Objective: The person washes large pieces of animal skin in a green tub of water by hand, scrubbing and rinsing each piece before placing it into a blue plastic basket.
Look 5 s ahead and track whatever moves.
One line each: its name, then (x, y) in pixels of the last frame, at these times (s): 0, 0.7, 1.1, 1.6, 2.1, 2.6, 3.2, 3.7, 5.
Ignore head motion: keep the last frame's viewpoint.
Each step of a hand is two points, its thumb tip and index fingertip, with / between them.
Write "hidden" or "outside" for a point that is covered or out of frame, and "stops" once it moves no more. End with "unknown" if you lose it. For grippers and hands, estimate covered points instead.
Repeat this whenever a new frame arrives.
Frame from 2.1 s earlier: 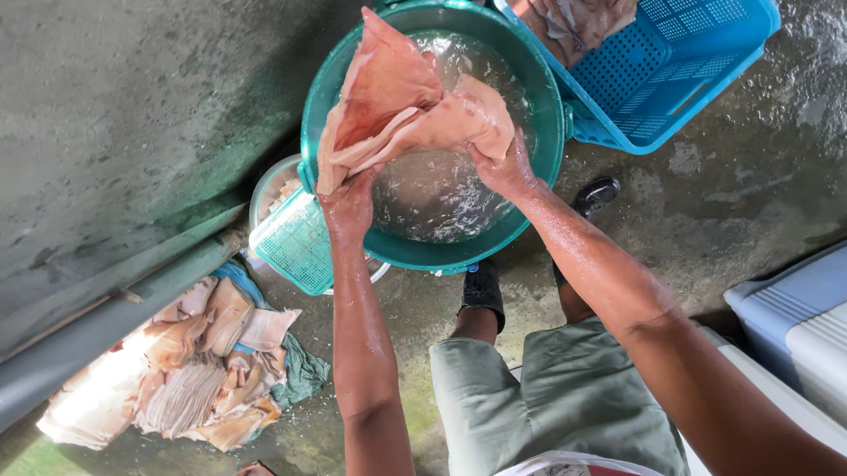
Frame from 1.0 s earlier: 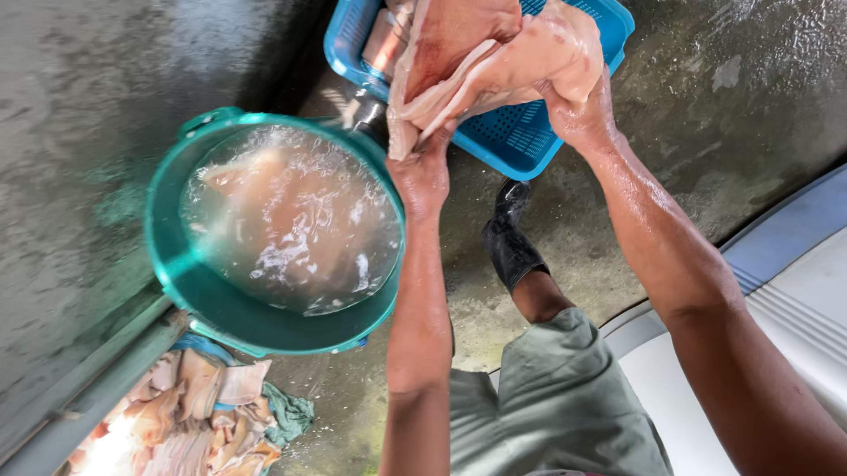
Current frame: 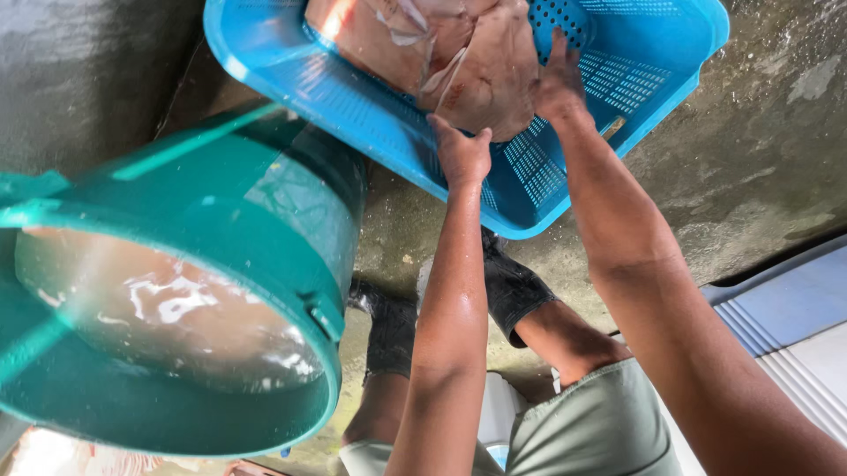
folded bundle of reddish-pink animal skin: (483, 73) (358, 92) stops
bundle of pale peach animal skin: (165, 297) (165, 297) (260, 243) (309, 218) (239, 316) (212, 294) (167, 474) (240, 356) (257, 331)
left hand: (487, 129)/(426, 116) (223, 255)/(121, 245) (288, 281)/(233, 268) (289, 252)/(290, 238) (255, 289)/(204, 294) (256, 293)/(210, 279) (259, 412)/(238, 397) (260, 389)/(257, 369) (253, 292)/(269, 279)
right hand: (535, 85)/(560, 30) (210, 261)/(167, 226) (339, 217)/(322, 176) (357, 185)/(382, 152) (287, 290)/(260, 252) (280, 273)/(264, 257) outside (261, 250)/(219, 192) (250, 336)/(249, 315)

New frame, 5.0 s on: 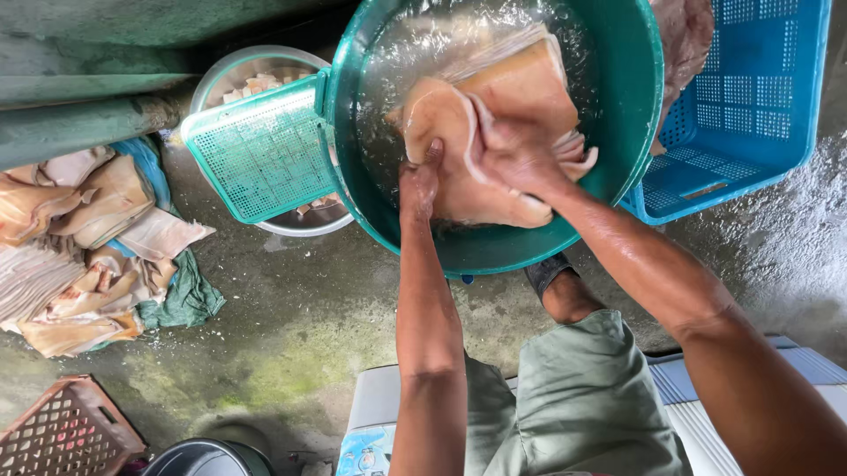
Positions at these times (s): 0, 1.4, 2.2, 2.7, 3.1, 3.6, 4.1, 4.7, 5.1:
bundle of pale peach animal skin: (476, 152) (468, 122) (497, 128) (453, 104) (449, 99) (476, 101) (465, 112) (466, 119) (469, 117)
left hand: (438, 138)/(429, 145) (446, 147)/(444, 143) (458, 151)/(461, 153) (437, 149)/(446, 154) (434, 146)/(440, 142) (470, 170)/(478, 175) (456, 158)/(463, 162) (430, 151)/(438, 141) (449, 151)/(460, 147)
right hand: (475, 151)/(482, 136) (529, 158)/(511, 141) (594, 198)/(572, 128) (488, 102)/(505, 60) (453, 126)/(462, 102) (376, 95)/(369, 85) (477, 46)/(491, 30) (448, 157)/(445, 121) (469, 150)/(467, 121)

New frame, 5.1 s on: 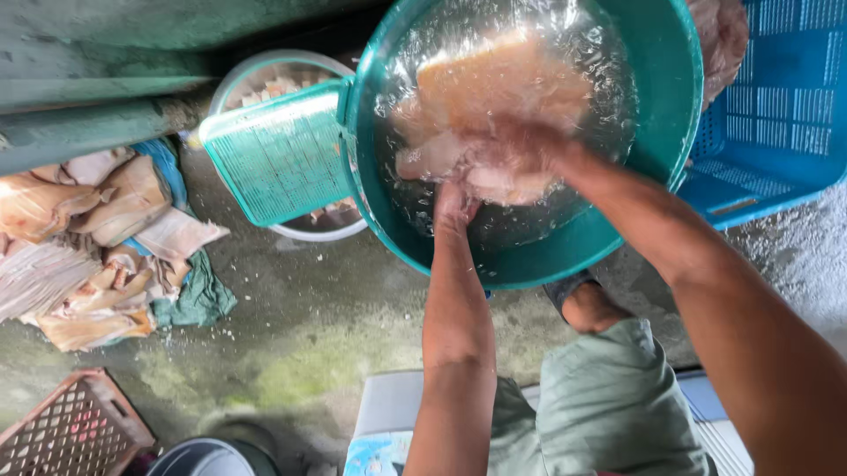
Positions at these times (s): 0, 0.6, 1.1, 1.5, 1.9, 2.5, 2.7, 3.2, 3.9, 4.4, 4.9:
bundle of pale peach animal skin: (492, 119) (486, 123) (501, 111) (487, 115) (481, 119) (458, 123) (484, 148) (531, 123) (552, 134) (741, 165) (745, 140)
left hand: (470, 153)/(481, 149) (447, 140)/(475, 135) (440, 142)/(458, 131) (455, 144)/(464, 144) (444, 150)/(466, 140) (443, 154)/(442, 153) (444, 158)/(434, 149) (495, 171)/(486, 151) (521, 168)/(516, 153) (687, 206)/(706, 195) (711, 167)/(699, 140)
right hand: (491, 153)/(490, 123) (500, 80)/(507, 75) (557, 89)/(578, 62) (500, 209)/(487, 196) (494, 100)/(517, 50) (470, 116)/(471, 65) (505, 128)/(507, 91) (572, 158)/(606, 118) (611, 162)/(645, 152) (770, 208)/(820, 204) (797, 168)/(819, 165)

